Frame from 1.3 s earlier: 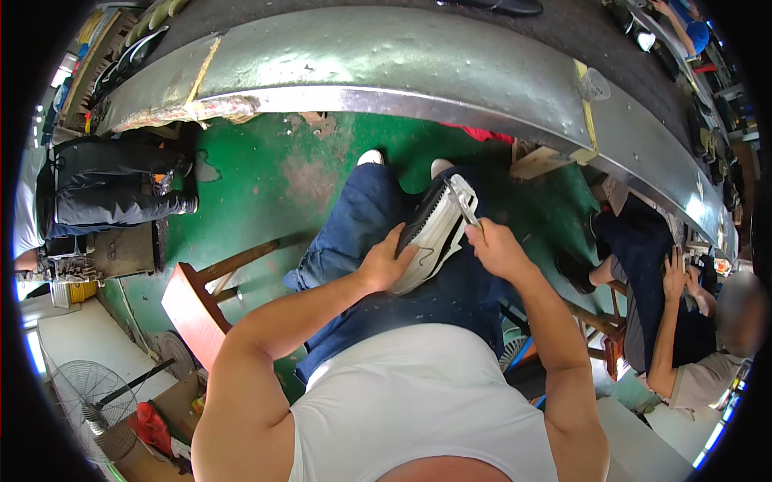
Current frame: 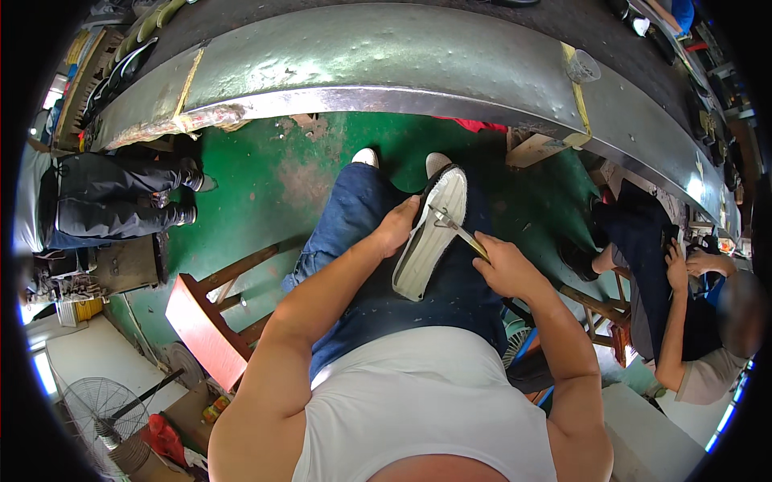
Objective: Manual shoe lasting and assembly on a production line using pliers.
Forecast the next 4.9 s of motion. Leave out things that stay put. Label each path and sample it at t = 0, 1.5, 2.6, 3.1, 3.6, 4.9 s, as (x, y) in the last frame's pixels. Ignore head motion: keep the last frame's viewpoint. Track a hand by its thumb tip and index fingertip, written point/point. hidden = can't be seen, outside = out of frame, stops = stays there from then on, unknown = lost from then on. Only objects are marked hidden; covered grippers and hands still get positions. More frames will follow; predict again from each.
black shoe on olive last with white insole: (429, 231) (429, 233) (427, 235) (427, 235) (428, 233) (437, 127)
metal lasting pliers: (462, 234) (490, 234) (444, 260) (446, 276) (433, 292) (460, 277)
left hand: (414, 197)/(429, 202) (443, 204)/(432, 195) (441, 211)/(428, 203) (437, 238)/(423, 197) (426, 250)/(406, 204) (388, 124)/(443, 124)
right hand: (475, 260)/(475, 232) (499, 245)/(488, 251) (465, 278)/(467, 259) (469, 291)/(469, 280) (469, 303)/(469, 297) (464, 299)/(479, 285)

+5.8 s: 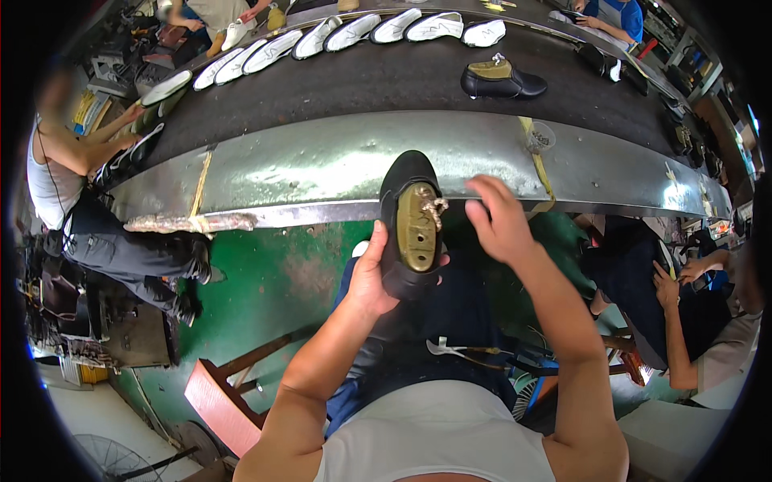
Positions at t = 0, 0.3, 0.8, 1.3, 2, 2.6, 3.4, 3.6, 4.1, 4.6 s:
black shoe on olive last with white insole: (411, 225) (418, 139) (448, 68) (497, 86) stops
black shoe on olive last with white insole: (317, 36) (317, 36) (317, 36) (326, 36) (283, 118) (411, 345) (420, 335) (419, 334) (365, 333) (343, 328)
metal lasting pliers: (464, 352) (464, 352) (464, 352) (464, 352) (464, 352) (464, 352) (464, 352) (464, 352) (488, 314) (423, 296)
left hand: (374, 219)/(426, 218) (386, 121)/(426, 127) (430, 55)/(427, 63) (316, 48)/(289, 56) (277, 179)/(288, 170) (400, 359)/(395, 315) (445, 324)/(437, 293) (452, 311)/(448, 285) (379, 298)/(360, 256) (350, 288)/(345, 263)
right hand: (470, 209)/(473, 184) (475, 179)/(490, 154) (482, 187)/(494, 156) (485, 198)/(496, 162) (470, 181)/(483, 153) (448, 328)/(440, 309) (455, 301)/(466, 293) (463, 305)/(468, 291) (485, 354)/(478, 335) (390, 325)/(382, 329)

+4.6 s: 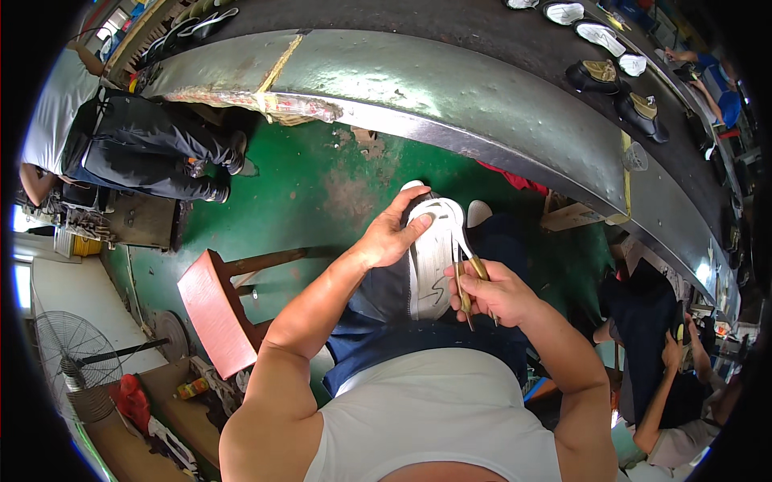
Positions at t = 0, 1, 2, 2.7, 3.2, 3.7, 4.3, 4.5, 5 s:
black shoe on olive last with white insole: (429, 259) (436, 247) (474, 274) (488, 277) (484, 268) (493, 262) (492, 263) (496, 265) (523, 252)
metal lasting pliers: (463, 255) (481, 255) (481, 306) (469, 288) (486, 279) (500, 274) (487, 276) (494, 286) (521, 296)
left hand: (429, 219)/(429, 192) (434, 212)/(432, 190) (438, 280)/(459, 249) (457, 275)/(460, 262) (453, 260)/(451, 251) (475, 274)/(482, 245) (465, 286)/(447, 253) (458, 306)/(455, 253) (532, 225)/(520, 203)
right hand: (463, 272)/(449, 274) (486, 275)/(487, 276) (481, 302)/(486, 282) (504, 312)/(506, 296) (502, 303)/(508, 281) (516, 292)/(520, 291) (507, 285)/(508, 290) (504, 305)/(505, 305) (523, 312)/(520, 305)

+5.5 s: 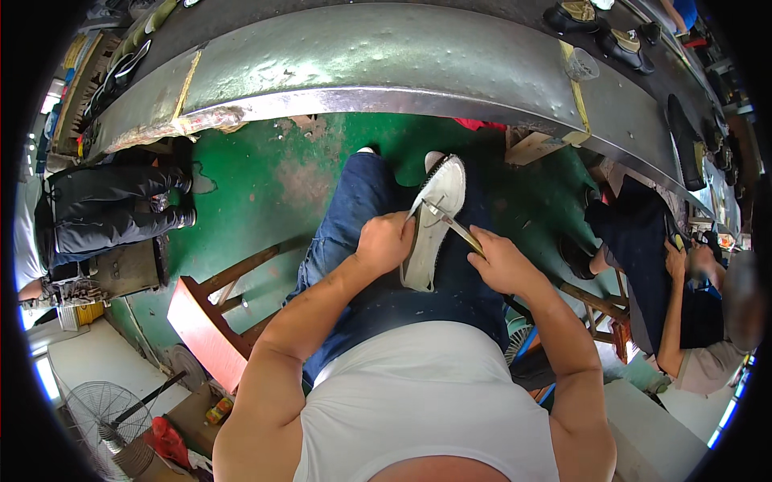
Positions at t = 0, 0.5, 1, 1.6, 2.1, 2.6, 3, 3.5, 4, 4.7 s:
metal lasting pliers: (457, 229) (441, 224) (454, 244) (462, 192) (465, 206) (440, 251) (440, 252) (446, 283) (444, 297) (475, 247)
left hand: (412, 221)/(407, 224) (404, 193)/(424, 199) (430, 195)/(431, 185) (442, 197)/(436, 191) (440, 202)/(437, 195) (445, 207)/(444, 201) (423, 219)/(430, 199) (431, 229)/(422, 202) (427, 256)/(404, 209) (442, 225)/(425, 202)
right hand: (471, 254)/(472, 226) (450, 249)/(460, 245) (450, 253)/(441, 260) (468, 203)/(471, 218) (471, 232)/(477, 239) (467, 270)/(465, 249) (454, 269)/(456, 262) (465, 293)/(468, 281) (473, 310)/(472, 303) (474, 258)/(473, 267)

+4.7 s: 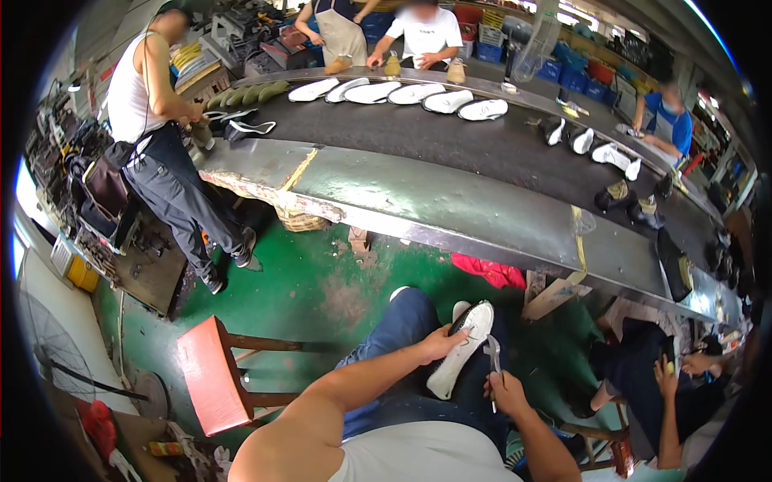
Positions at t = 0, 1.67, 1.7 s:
black shoe on olive last with white insole: (460, 348) (475, 263) (474, 264)
metal lasting pliers: (495, 365) (482, 394) (482, 394)
left hand: (472, 343)/(459, 329) (451, 240)/(488, 252) (451, 242)/(488, 254)
right hand: (492, 374)/(489, 384) (510, 276)/(510, 263) (509, 276)/(507, 263)

